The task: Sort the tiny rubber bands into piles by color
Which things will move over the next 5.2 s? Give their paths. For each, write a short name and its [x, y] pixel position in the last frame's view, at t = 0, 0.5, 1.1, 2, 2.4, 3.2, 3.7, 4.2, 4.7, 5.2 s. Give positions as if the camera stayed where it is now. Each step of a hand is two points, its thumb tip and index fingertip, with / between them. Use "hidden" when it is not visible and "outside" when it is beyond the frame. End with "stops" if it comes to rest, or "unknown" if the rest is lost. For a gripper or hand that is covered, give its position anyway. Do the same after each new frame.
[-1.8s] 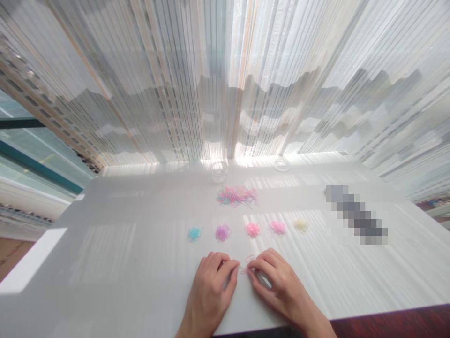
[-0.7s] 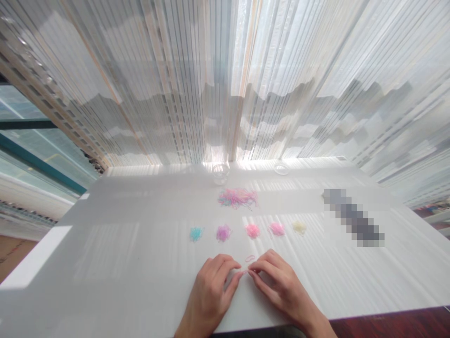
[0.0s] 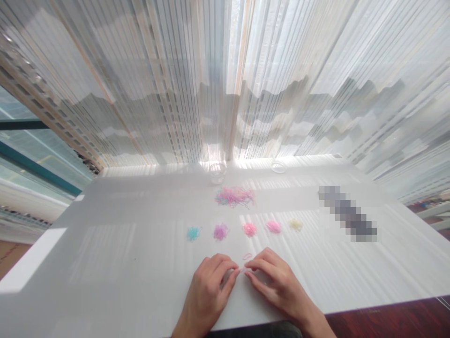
yellow rubber band: [243, 269] [245, 269] [245, 270] [268, 253] [302, 227] hidden hidden hidden hidden hidden
yellow rubber band: hidden hidden hidden hidden hidden hidden hidden hidden [247, 263] [239, 267]
left hand: [235, 269]/[238, 273] [235, 271]/[238, 274] [238, 273]/[240, 274] [235, 272]/[238, 277] [236, 270]/[238, 274] [236, 269]/[237, 267] [236, 267]/[239, 262] [234, 266]/[240, 264] [235, 266]/[238, 265] [232, 270]/[237, 267]
right hand: [251, 271]/[245, 269] [252, 269]/[247, 270] [250, 273]/[245, 275] [275, 255]/[271, 259] [305, 224]/[304, 228] [282, 252]/[276, 251] [255, 267]/[249, 262] [250, 264]/[245, 266] [255, 263]/[249, 265] [244, 268]/[238, 273]

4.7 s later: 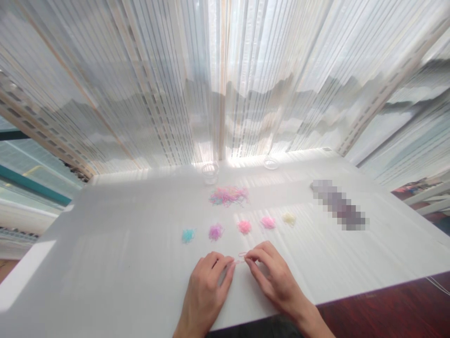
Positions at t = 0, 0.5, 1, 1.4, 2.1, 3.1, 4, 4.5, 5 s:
yellow rubber band: [242, 261] [234, 266] [231, 264] [233, 267] [292, 219] hidden hidden hidden hidden
right hand: [250, 260]/[244, 263] [239, 266]/[234, 271] [237, 269]/[233, 268] [239, 268]/[236, 270] [297, 219]/[296, 222] [255, 256]/[252, 261] [249, 264]/[245, 271] [245, 266]/[239, 268] [245, 267]/[240, 269]

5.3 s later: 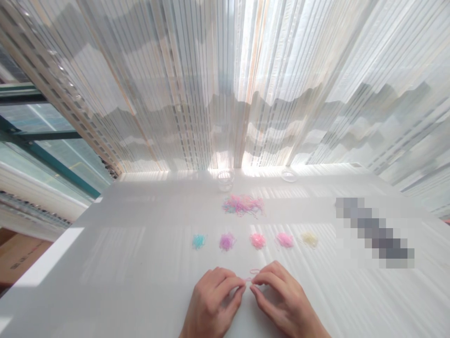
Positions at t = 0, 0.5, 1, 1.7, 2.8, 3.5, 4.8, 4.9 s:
yellow rubber band: [250, 283] [259, 279] [315, 237] [309, 237] hidden hidden hidden hidden
left hand: [239, 284]/[245, 287] [237, 285]/[243, 285] [235, 284]/[243, 285] [237, 284]/[244, 286] [242, 281]/[243, 282] [240, 280]/[240, 285] [243, 284]/[245, 281] [247, 283]/[248, 278]
right hand: [258, 286]/[254, 287] [268, 282]/[263, 283] [317, 237]/[320, 240] [304, 237]/[303, 231] [270, 290]/[265, 289] [271, 289]/[269, 293] [273, 283]/[269, 288] [273, 285]/[267, 286]

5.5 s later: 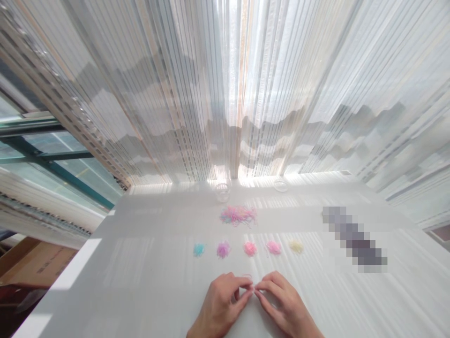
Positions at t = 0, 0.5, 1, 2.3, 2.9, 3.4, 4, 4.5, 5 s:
pink rubber band: [254, 286] [244, 278] [249, 279] [251, 259] [248, 247] hidden hidden hidden hidden
left hand: [249, 290]/[252, 288] [239, 282]/[242, 281] [243, 281]/[243, 269] [247, 260]/[250, 262] [242, 246]/[245, 248] [240, 246]/[242, 242] [241, 275]/[244, 278] [240, 277]/[245, 278] [239, 275]/[243, 271]
right hand: [262, 290]/[255, 292] [271, 271]/[267, 271] [259, 281]/[253, 280] [265, 263]/[262, 262] [263, 265]/[259, 267] [263, 265]/[259, 267] [258, 273]/[253, 275] [254, 277]/[249, 278] [254, 276]/[249, 276]

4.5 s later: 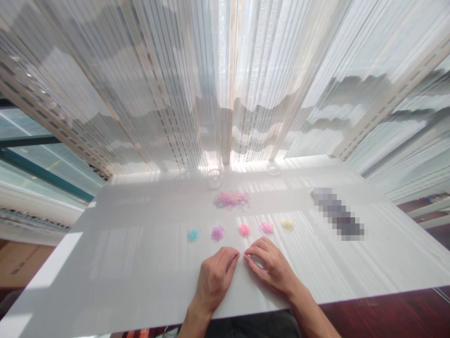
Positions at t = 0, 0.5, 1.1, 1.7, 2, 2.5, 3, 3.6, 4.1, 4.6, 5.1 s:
pink rubber band: [242, 253] [241, 253] [243, 254] [243, 252] [242, 252] [242, 252] [242, 252] [243, 253] [243, 252] [247, 231] hidden
right hand: [249, 255]/[244, 257] [249, 255]/[244, 255] [249, 254]/[245, 256] [249, 253]/[246, 256] [250, 253]/[245, 256] [250, 253]/[246, 257] [250, 253]/[246, 257] [249, 253]/[244, 256] [250, 253]/[246, 255] [250, 233]/[248, 233] [256, 262]/[252, 258]

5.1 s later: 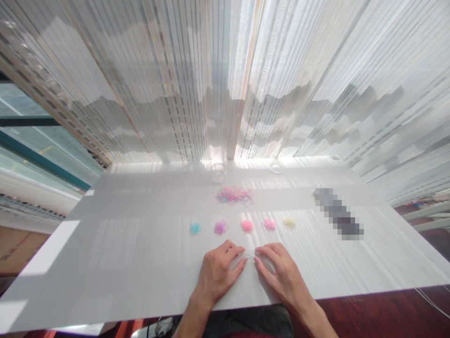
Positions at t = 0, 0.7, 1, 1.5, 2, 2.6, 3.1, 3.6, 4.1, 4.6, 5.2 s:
teal rubber band: [250, 255] [248, 257] [246, 254] [247, 255] [246, 254] [246, 253] [246, 252] [246, 251] [200, 230] [195, 227] hidden
left hand: [242, 256]/[245, 251] [240, 256]/[243, 257] [240, 254]/[242, 257] [241, 258]/[244, 256] [242, 257]/[244, 258] [240, 256]/[242, 258] [240, 254]/[243, 257] [240, 255]/[244, 256] [197, 232]/[199, 230] [190, 229]/[190, 228] [191, 232]/[189, 231]
right hand: [259, 257]/[255, 253] [254, 257]/[252, 260] [256, 257]/[253, 256] [252, 259]/[249, 261] stops

